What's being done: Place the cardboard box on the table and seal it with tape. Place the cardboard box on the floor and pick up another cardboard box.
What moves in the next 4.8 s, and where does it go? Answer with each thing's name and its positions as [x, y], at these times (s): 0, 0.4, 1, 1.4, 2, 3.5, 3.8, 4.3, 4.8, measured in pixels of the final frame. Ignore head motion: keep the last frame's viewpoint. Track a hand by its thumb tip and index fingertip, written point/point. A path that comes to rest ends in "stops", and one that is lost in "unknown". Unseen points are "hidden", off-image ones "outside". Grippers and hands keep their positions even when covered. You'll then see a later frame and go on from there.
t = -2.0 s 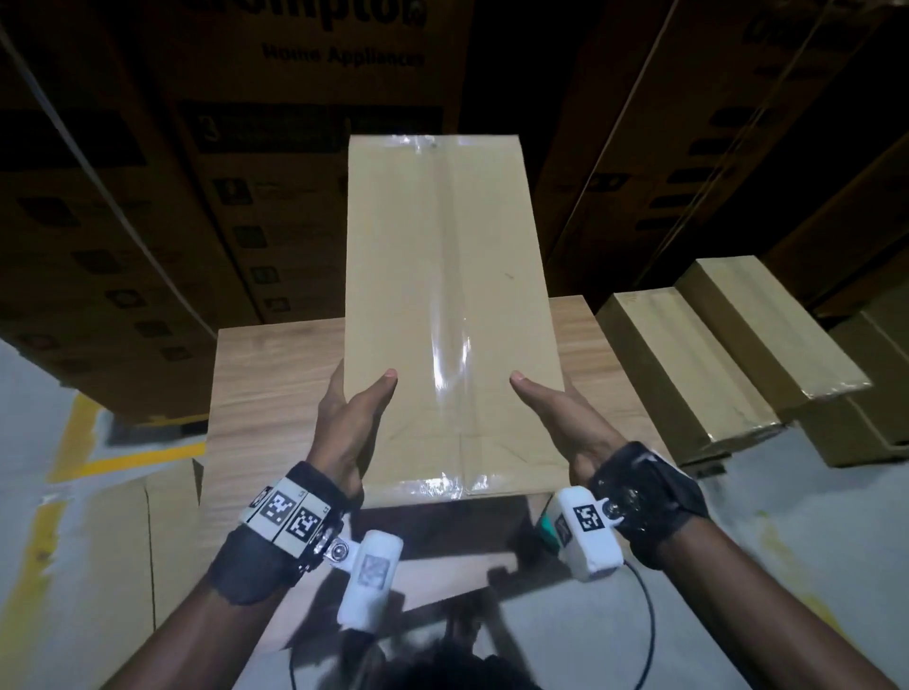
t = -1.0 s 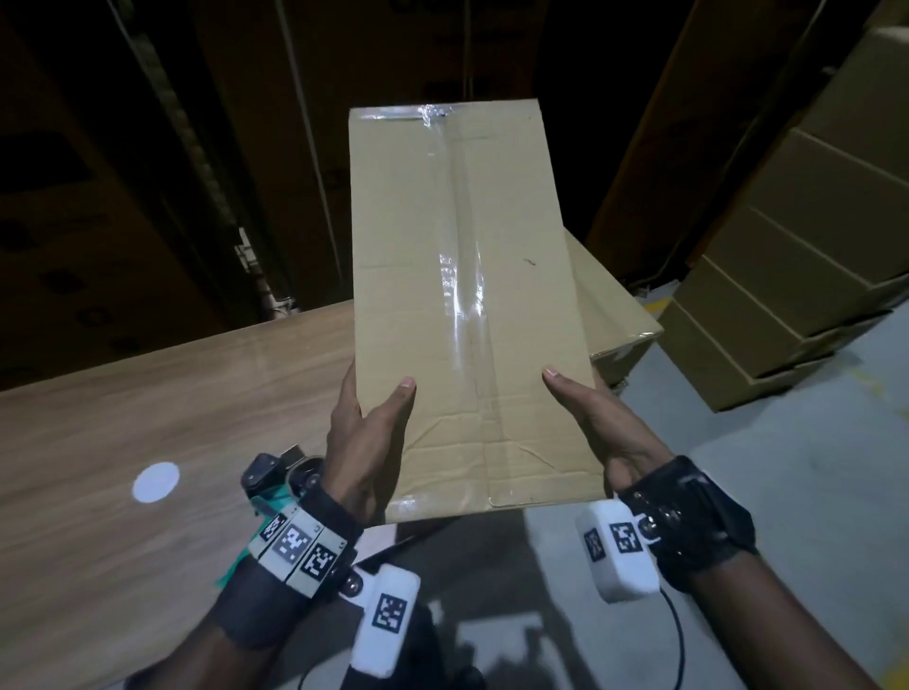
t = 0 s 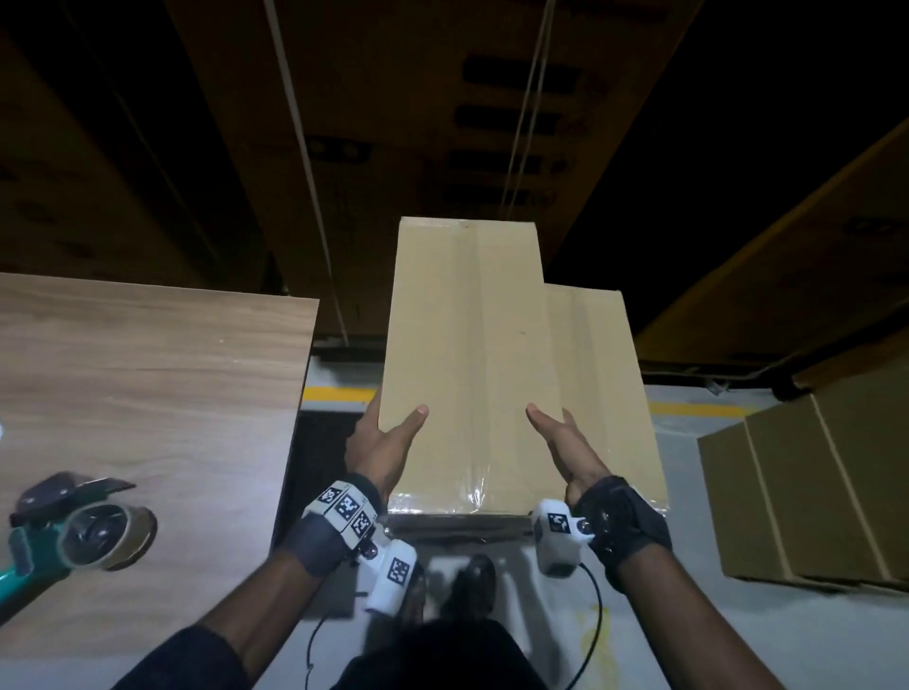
taped cardboard box: [467, 367] [480, 357] [487, 375] [469, 383] stops
left hand: [423, 406]/[401, 387] [449, 386]/[423, 370] [457, 406]/[428, 388] [376, 439]/[354, 427] outside outside outside outside outside
right hand: [527, 404]/[558, 404] [540, 393]/[559, 390] [544, 415]/[561, 409] [539, 385]/[559, 371] outside outside outside outside outside

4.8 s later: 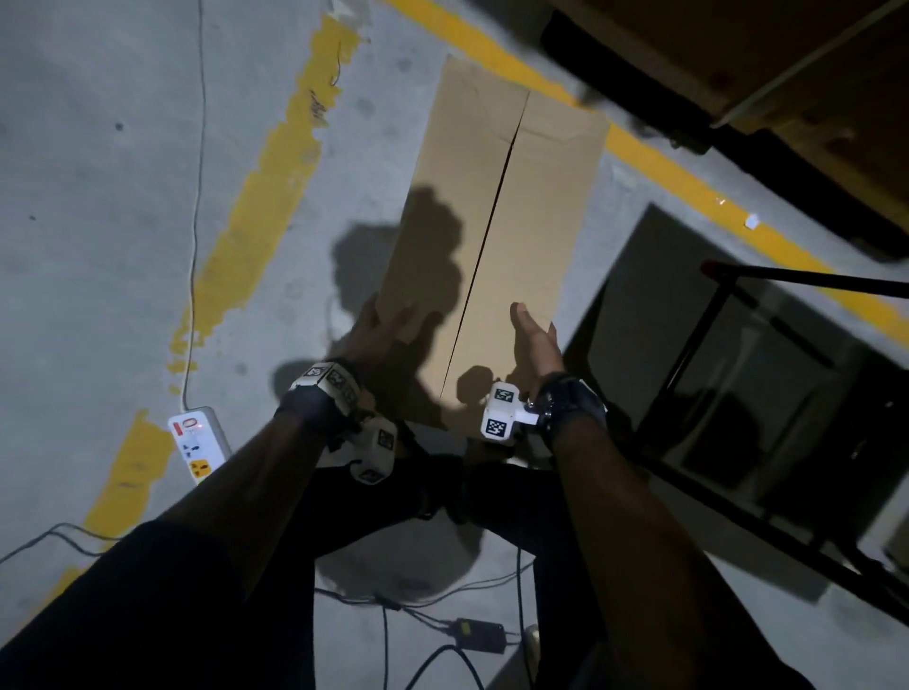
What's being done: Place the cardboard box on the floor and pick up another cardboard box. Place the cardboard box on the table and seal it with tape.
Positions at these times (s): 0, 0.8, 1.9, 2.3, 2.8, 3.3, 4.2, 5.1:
cardboard box with gapped flaps: [484, 253] hidden hidden hidden hidden outside outside outside

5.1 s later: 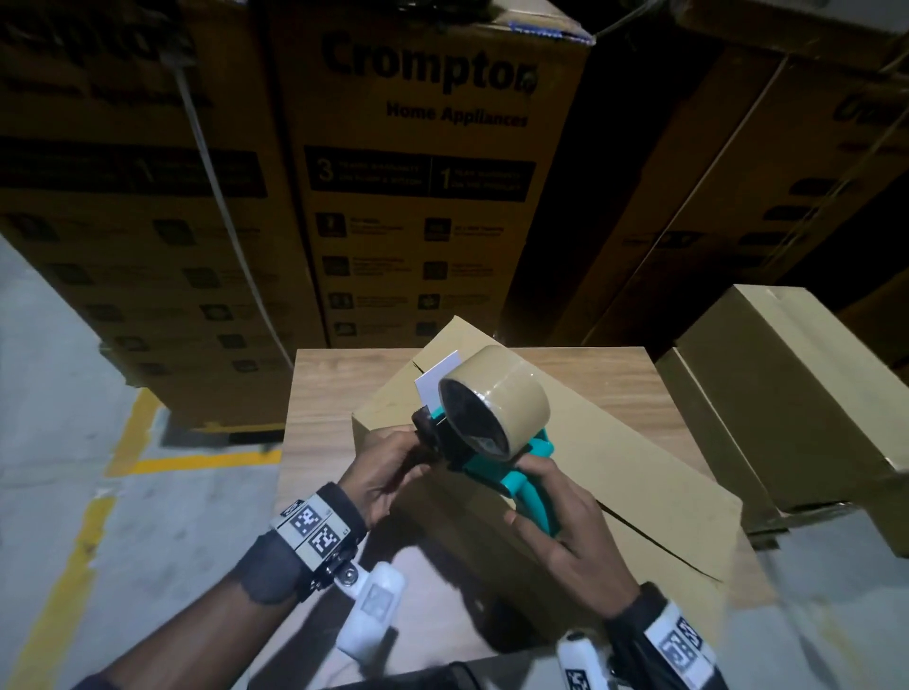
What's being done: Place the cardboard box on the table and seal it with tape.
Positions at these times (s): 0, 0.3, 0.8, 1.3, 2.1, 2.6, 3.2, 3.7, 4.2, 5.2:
teal tape dispenser: [487, 430] [490, 419] [485, 388] [524, 380] [496, 386] [489, 387] [485, 389] [489, 385] [488, 386] [662, 484]
left hand: [431, 446]/[442, 445] [415, 428]/[423, 428] [405, 405]/[410, 403] [397, 335]/[387, 336] [398, 345]/[389, 346] [406, 366]/[400, 366] [390, 370]/[399, 354] [426, 413]/[422, 349] [427, 402]/[429, 349] [430, 414]/[430, 351]
right hand: [511, 523]/[508, 474] [506, 509]/[508, 460] [494, 457]/[503, 423] [546, 437]/[546, 399] [527, 435]/[521, 399] [518, 433]/[515, 401] [516, 432]/[510, 405] [520, 432]/[515, 402] [522, 435]/[515, 405] [705, 559]/[696, 503]

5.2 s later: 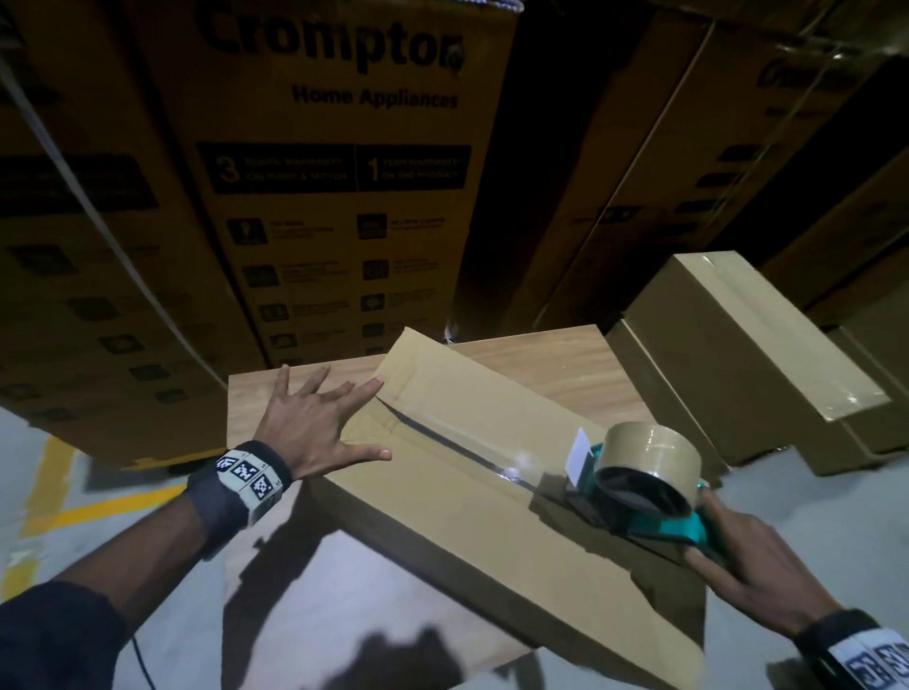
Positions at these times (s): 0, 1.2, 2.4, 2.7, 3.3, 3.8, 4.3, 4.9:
cardboard box with gapped flaps: [514, 491] [514, 491] [514, 491] [499, 489] [412, 463] [424, 470] [438, 474] [453, 469]
teal tape dispenser: [635, 487] [618, 496] [705, 550] [686, 547] [557, 501] [575, 496] [674, 518] [668, 523]
left hand: [387, 450]/[379, 374] [436, 447]/[415, 387] [453, 463]/[432, 399] [554, 550]/[529, 458] [599, 603]/[537, 482] [588, 585]/[536, 488] [585, 581]/[523, 477] [615, 545]/[568, 473]
right hand: [684, 564]/[674, 513] [669, 559]/[658, 524] [736, 608]/[732, 600] [719, 602]/[712, 598] [589, 552]/[584, 529] [607, 543]/[600, 523] [715, 574]/[700, 539] [714, 577]/[698, 543]

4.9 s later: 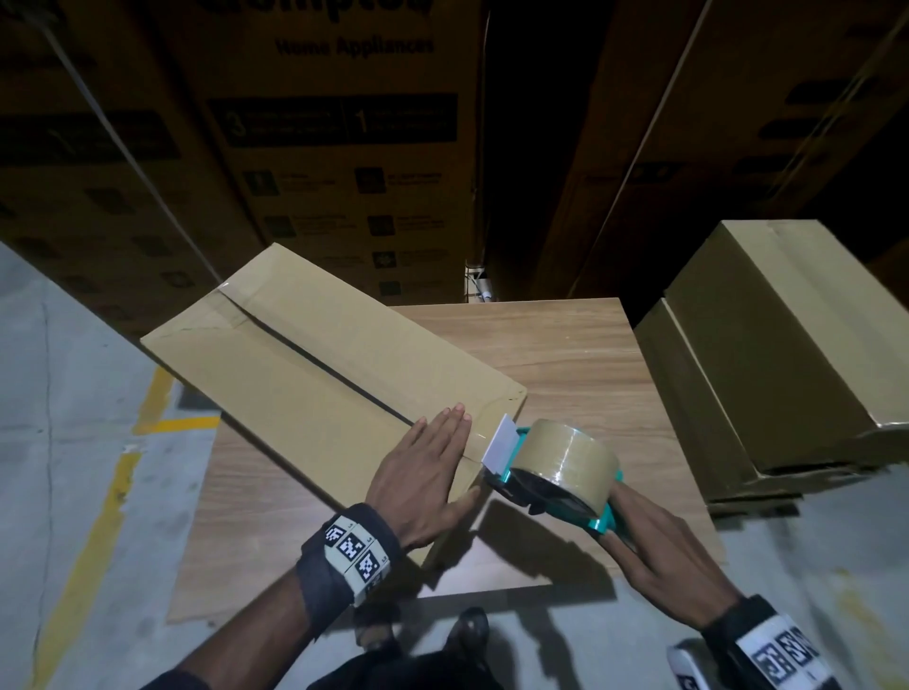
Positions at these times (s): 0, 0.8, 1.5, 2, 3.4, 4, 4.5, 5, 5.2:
cardboard box with gapped flaps: [337, 387] [337, 387] [337, 387] [337, 387] [395, 360] [402, 360] [404, 354] [412, 339] [412, 339]
teal tape dispenser: [555, 474] [587, 488] [545, 512] [526, 497] [559, 514] [565, 510] [582, 457] [427, 446] [397, 451]
left hand: [490, 483]/[469, 411] [459, 488]/[469, 425] [479, 493]/[479, 432] [470, 500]/[481, 426] [367, 503]/[359, 415] [338, 501]/[348, 412] [333, 427]/[341, 364] [291, 400]/[362, 426] [308, 411]/[365, 437]
right hand: [597, 538]/[582, 498] [649, 564]/[625, 517] [586, 576]/[574, 535] [555, 551]/[551, 510] [547, 554]/[566, 551] [516, 526]/[540, 533] [558, 495]/[580, 476] [433, 545]/[424, 502] [409, 544]/[406, 501]

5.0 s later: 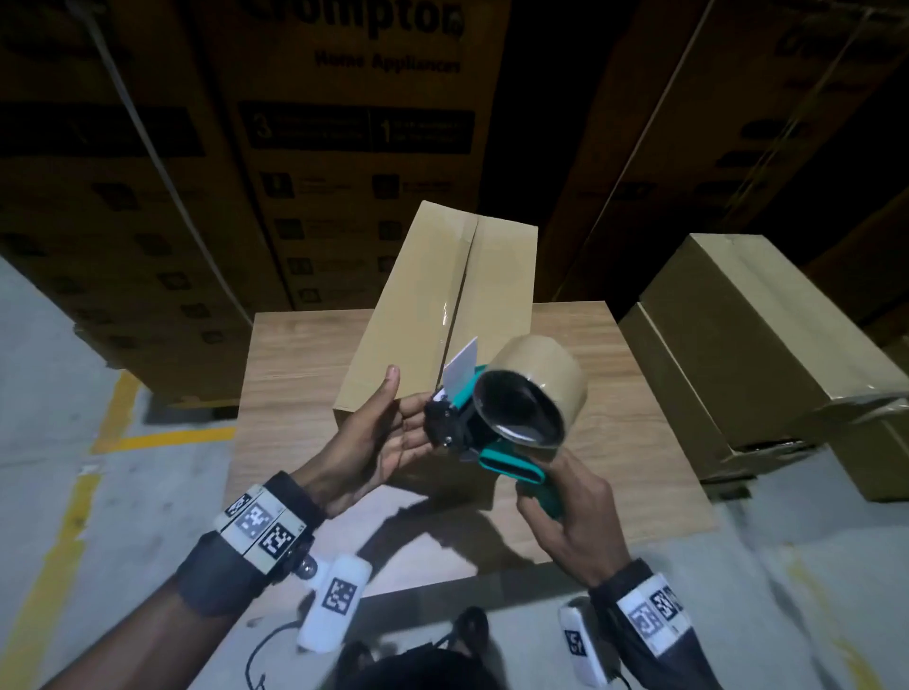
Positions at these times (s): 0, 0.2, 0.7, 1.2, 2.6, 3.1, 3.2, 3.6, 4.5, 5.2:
teal tape dispenser: [508, 413] [482, 418] [449, 416] [431, 393] [478, 408] [496, 409] [545, 414] [554, 425] [549, 510] [553, 483]
left hand: [392, 372]/[445, 399] [404, 383]/[444, 410] [386, 445]/[400, 439] [361, 449]/[368, 428] [331, 446]/[346, 383] [351, 451]/[383, 398] [361, 449]/[388, 398] [453, 480]/[480, 432] [454, 457]/[480, 418] [336, 394]/[373, 353]
right hand: [524, 498]/[520, 457] [506, 498]/[502, 458] [484, 486]/[475, 451] [464, 470]/[458, 439] [528, 461]/[510, 425] [553, 463]/[529, 424] [598, 465]/[578, 431] [606, 479]/[590, 445] [600, 554]/[575, 520] [566, 451]/[580, 413]

